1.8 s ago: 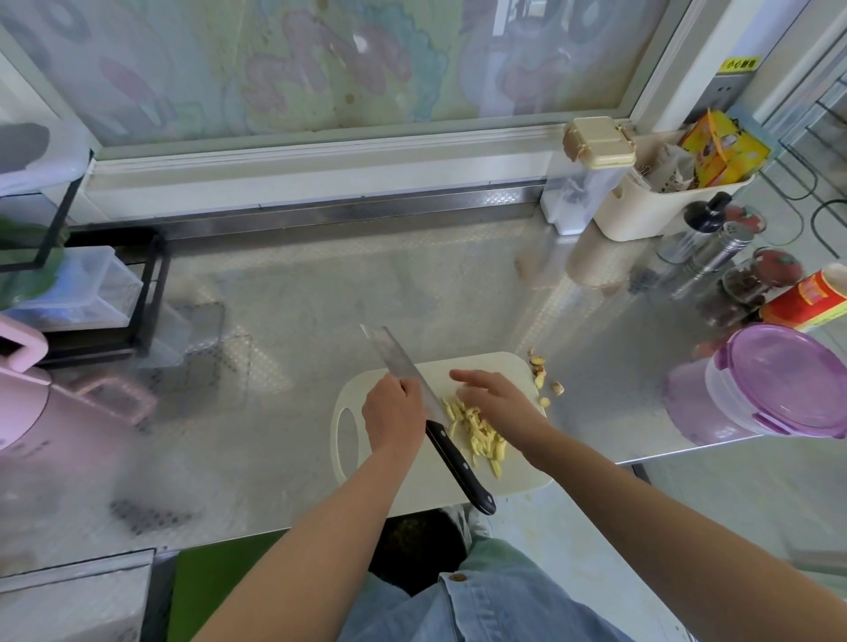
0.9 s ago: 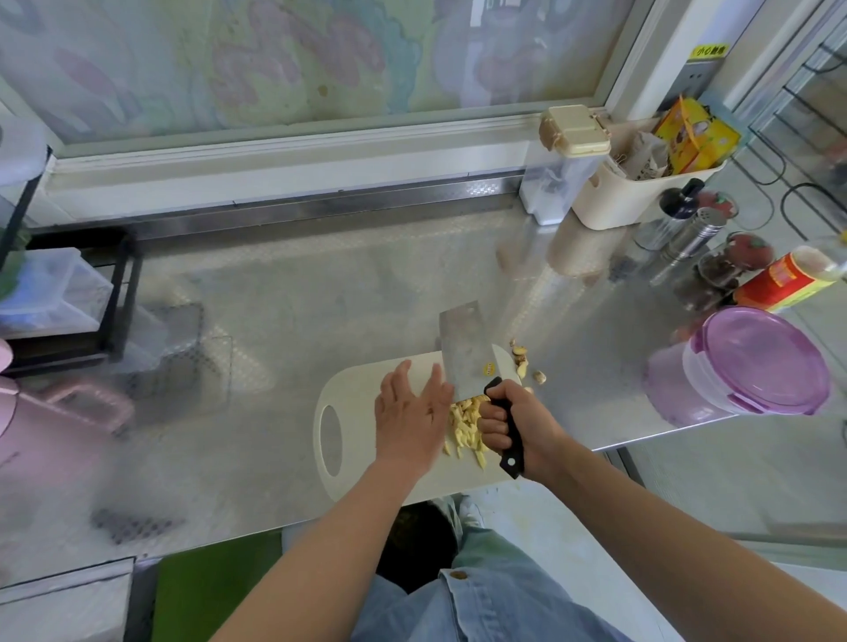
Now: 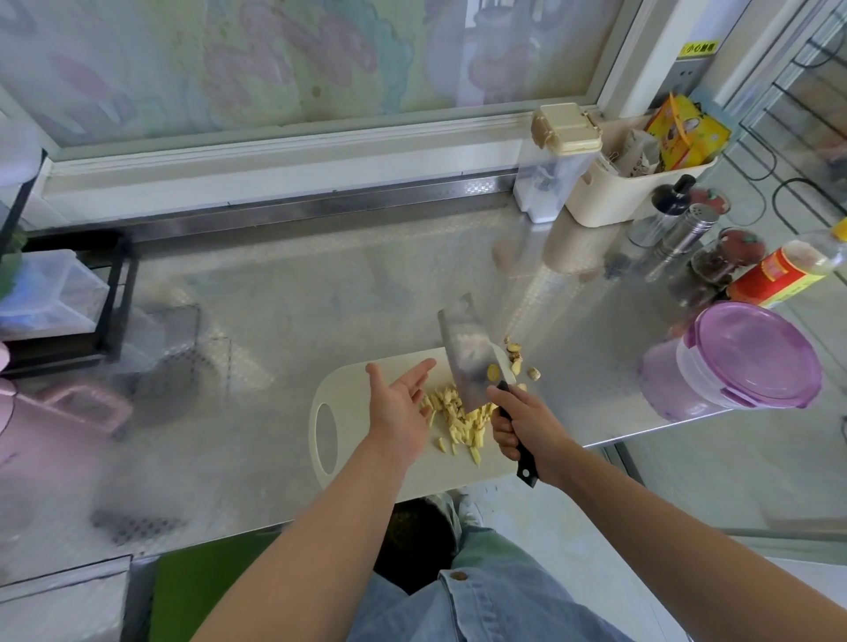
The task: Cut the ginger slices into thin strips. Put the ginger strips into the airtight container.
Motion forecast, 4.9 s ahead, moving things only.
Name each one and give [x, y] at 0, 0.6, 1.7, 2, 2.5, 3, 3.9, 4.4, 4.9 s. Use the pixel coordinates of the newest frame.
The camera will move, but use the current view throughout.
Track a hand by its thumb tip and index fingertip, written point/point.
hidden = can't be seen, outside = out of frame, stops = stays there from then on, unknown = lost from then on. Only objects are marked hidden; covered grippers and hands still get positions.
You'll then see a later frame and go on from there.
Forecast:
cleaver with black handle: [479, 377] [302, 420] [223, 436] stops
round clear plastic container: [732, 364] [732, 364] [732, 364] [732, 364] [732, 364] [676, 367] [581, 404] [575, 435] [598, 485]
purple clip-on lid: [757, 353] [757, 353] [757, 353] [757, 353] [757, 353] [699, 351] [596, 391] [586, 431] [612, 490]
left hand: [381, 360]/[436, 362] [295, 428]/[305, 442] [369, 440]/[382, 429] [546, 468]/[557, 428] [593, 444]/[579, 425] [650, 364]/[636, 387] [587, 408]/[557, 406] [575, 448]/[552, 441] [593, 477]/[583, 470]
right hand: [487, 392]/[498, 405] [317, 451]/[311, 426] [448, 424]/[428, 420] [593, 458]/[592, 416] [727, 382]/[702, 403] [714, 394]/[694, 411] [675, 415]/[654, 452] [650, 412]/[661, 444] [659, 420]/[670, 447]

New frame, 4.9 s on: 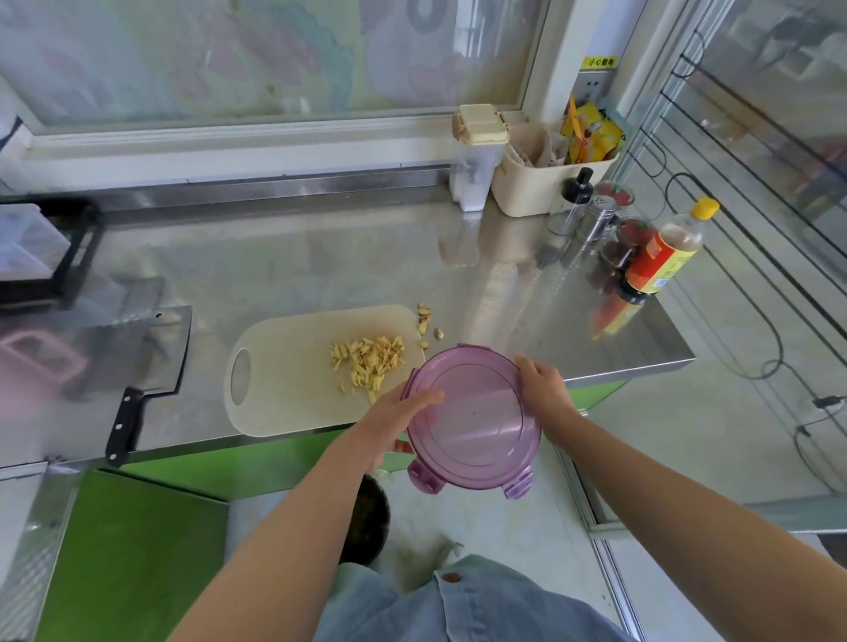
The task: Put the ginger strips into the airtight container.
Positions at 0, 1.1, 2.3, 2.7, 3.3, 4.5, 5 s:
round clear plastic container: [471, 421] [482, 415] [456, 372] [459, 373] [443, 366] [382, 499] [375, 489]
purple clip-on lid: [472, 417] [485, 411] [467, 341] [476, 339] [554, 341] [532, 342] [532, 342]
left hand: [443, 395]/[439, 392] [469, 416]/[444, 378] [400, 329]/[434, 347] [457, 344]/[424, 338] [410, 349]/[413, 350] [341, 488]/[340, 476] [330, 484]/[331, 473]
right hand: [519, 359]/[523, 380] [543, 376]/[541, 388] [494, 378]/[489, 341] [500, 355]/[490, 341] [571, 359]/[561, 362] [394, 380]/[381, 374] [352, 425]/[347, 374]

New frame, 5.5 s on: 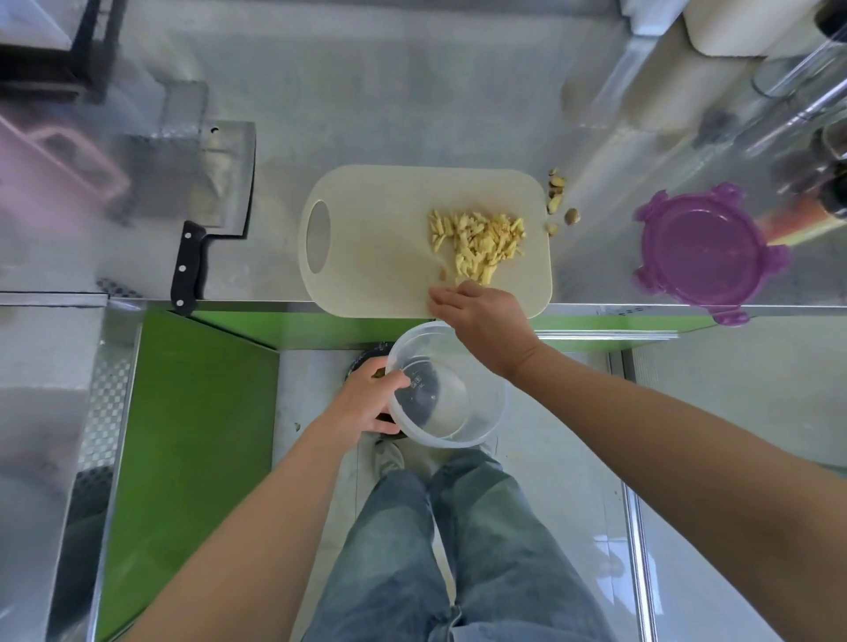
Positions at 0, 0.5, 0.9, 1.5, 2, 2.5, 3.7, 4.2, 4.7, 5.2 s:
cream plastic cutting board: [426, 242] [415, 266] stops
pile of ginger strips: [478, 242] [478, 242] [460, 274] [457, 312] [446, 349] [439, 374] [423, 374] stops
left hand: [407, 377]/[408, 366] [414, 369]/[415, 359] [420, 356]/[421, 359] [415, 351]/[417, 357] [412, 346]/[419, 352] [411, 345]/[419, 356] [388, 342]/[392, 349] stops
right hand: [466, 322]/[437, 310] [474, 262]/[472, 230] [478, 308]/[464, 283] [453, 280]/[443, 244] [465, 333]/[442, 303] [452, 391]/[427, 355] [425, 346]/[406, 308] [442, 306]/[442, 259] [420, 305]/[414, 259] [438, 326]/[427, 286]

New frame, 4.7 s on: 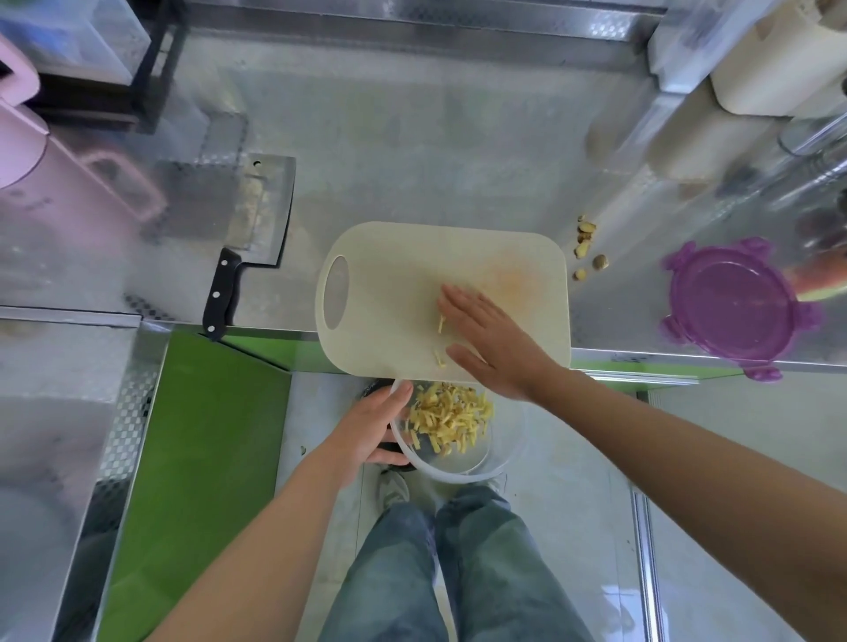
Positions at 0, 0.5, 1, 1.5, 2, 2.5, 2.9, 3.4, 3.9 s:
round clear plastic container: [454, 424] [452, 423] [452, 441] [466, 464] [530, 487] [622, 373] [643, 342] [683, 328] [706, 333]
purple clip-on lid: [733, 304] [733, 304] [733, 304] [733, 304] [733, 304] [733, 304] [741, 307] [814, 267] [716, 313]
pile of ginger strips: [450, 417] [447, 417] [441, 436] [461, 468] [525, 491] [610, 377] [628, 346] [668, 331] [699, 333]
left hand: [411, 381]/[417, 385] [411, 381]/[417, 391] [417, 405]/[418, 407] [424, 422]/[432, 435] [490, 440]/[486, 451] [569, 349]/[561, 349] [599, 325]/[573, 323] [654, 312]/[611, 307] [671, 309]/[647, 319]
right hand: [448, 344]/[443, 297] [467, 367]/[455, 325] [491, 425]/[468, 402] [495, 519]/[479, 502] [654, 483]/[645, 486] [735, 366]/[719, 344] [690, 375]/[680, 346] outside outside/[839, 285]

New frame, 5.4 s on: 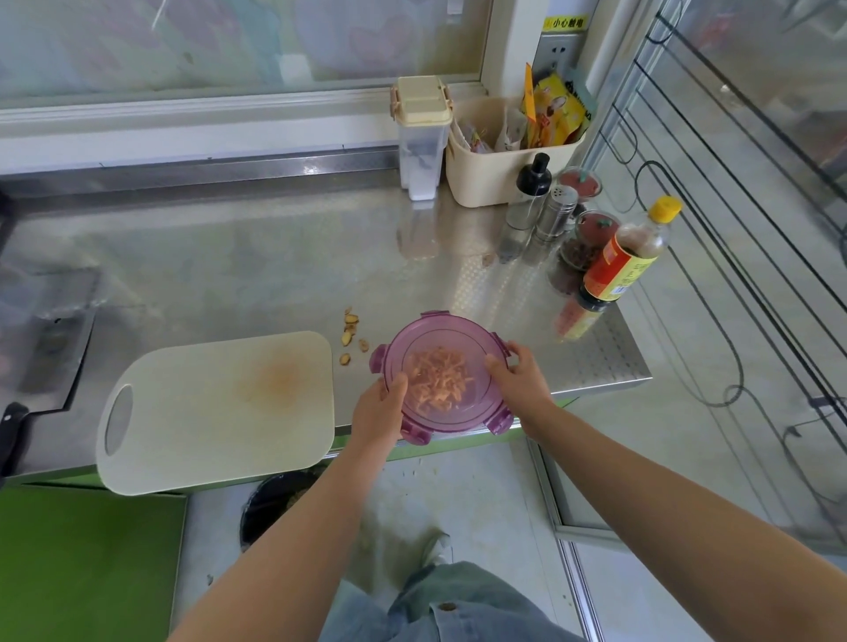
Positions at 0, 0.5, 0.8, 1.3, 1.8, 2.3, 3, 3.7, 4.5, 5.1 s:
round clear plastic container: [439, 379] [440, 379] [440, 379] [439, 380] [442, 382] [444, 384] [442, 377] [441, 373] [438, 372] [526, 342]
purple clip-on lid: [443, 373] [443, 374] [444, 374] [443, 375] [446, 378] [446, 378] [445, 371] [443, 367] [440, 367] [535, 330]
pile of ginger strips: [437, 379] [438, 378] [438, 377] [433, 380] [436, 383] [436, 385] [438, 378] [435, 374] [437, 371] [528, 340]
left hand: [407, 368]/[409, 386] [402, 374]/[404, 354] [403, 374]/[405, 355] [416, 369]/[394, 353] [414, 368]/[392, 353] [413, 368]/[392, 359] [414, 365]/[393, 350] [378, 358]/[357, 349] [399, 348]/[389, 373] [513, 354]/[492, 324]
right hand: [487, 355]/[501, 343] [487, 354]/[491, 348] [488, 353]/[492, 346] [441, 372]/[434, 335] [427, 345]/[425, 308] [419, 341]/[417, 310] [470, 445]/[442, 356] [445, 367]/[433, 335] [462, 342]/[490, 296] [562, 348]/[562, 365]

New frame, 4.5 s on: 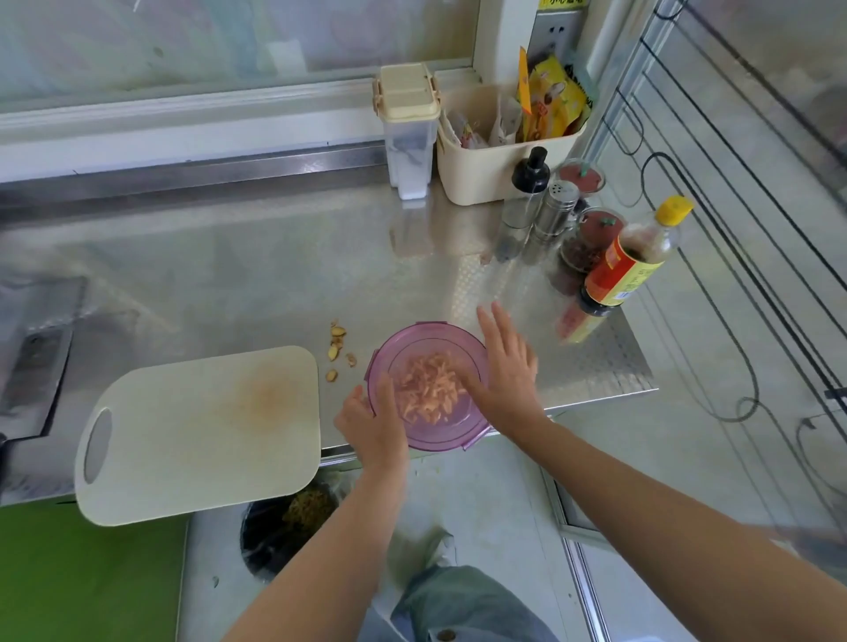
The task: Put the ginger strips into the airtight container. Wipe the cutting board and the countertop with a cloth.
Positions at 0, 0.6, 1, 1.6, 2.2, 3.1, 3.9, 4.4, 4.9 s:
round clear plastic container: [429, 389] [523, 354] stops
purple clip-on lid: [430, 385] [531, 343] [539, 342] stops
cream plastic cutting board: [201, 434] [201, 434] [201, 434] [201, 434] [187, 433] stops
pile of ginger strips: [427, 388] [525, 352] stops
left hand: [384, 369]/[377, 390] [506, 373]/[484, 338] [411, 391]/[415, 371] [168, 494]/[168, 460] [166, 513]/[133, 460] [158, 511]/[124, 468] [145, 516]/[124, 471] [142, 515]/[124, 470] [136, 516]/[123, 471]
right hand: [451, 360]/[482, 309] [561, 362]/[562, 378] [518, 332]/[546, 286] [267, 440]/[261, 403] [208, 472]/[221, 421] [189, 530]/[185, 480] [163, 577]/[159, 522] [163, 523]/[172, 466] [168, 556]/[172, 495]

